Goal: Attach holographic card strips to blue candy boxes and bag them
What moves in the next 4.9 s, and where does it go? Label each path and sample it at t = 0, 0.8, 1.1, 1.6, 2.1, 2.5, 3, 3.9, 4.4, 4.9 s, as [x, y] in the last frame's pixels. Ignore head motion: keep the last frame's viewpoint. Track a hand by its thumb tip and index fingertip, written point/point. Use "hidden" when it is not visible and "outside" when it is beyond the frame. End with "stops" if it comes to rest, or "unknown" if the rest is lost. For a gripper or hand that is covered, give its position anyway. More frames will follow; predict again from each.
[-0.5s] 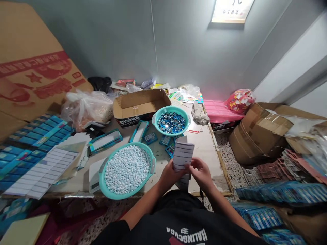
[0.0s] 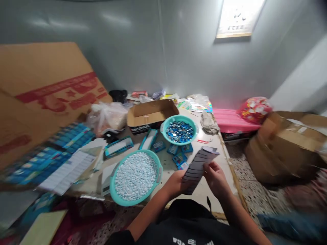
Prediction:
holographic strip sheet: [198, 169] [68, 178] [71, 172] [73, 174] [67, 177] stops
white lined strip sheet: [67, 172] [67, 172] [67, 172] [76, 167] [50, 169] [61, 167] [64, 165] [65, 162] [71, 163] [74, 160]
left hand: [196, 182]/[195, 181] [64, 180]/[67, 180] [66, 175]/[65, 177] [70, 177]/[54, 170] [18, 181]/[26, 178] [46, 175]/[52, 170] [49, 170]/[37, 172] [41, 173]/[47, 172] [54, 170]/[55, 170] [61, 162]/[63, 164]
right hand: [205, 165]/[204, 163] [142, 177]/[146, 173] [145, 187]/[148, 183] [147, 185]/[153, 182] [143, 180]/[149, 178] [140, 182]/[147, 180] [143, 185]/[148, 183] [149, 187]/[152, 186] unknown

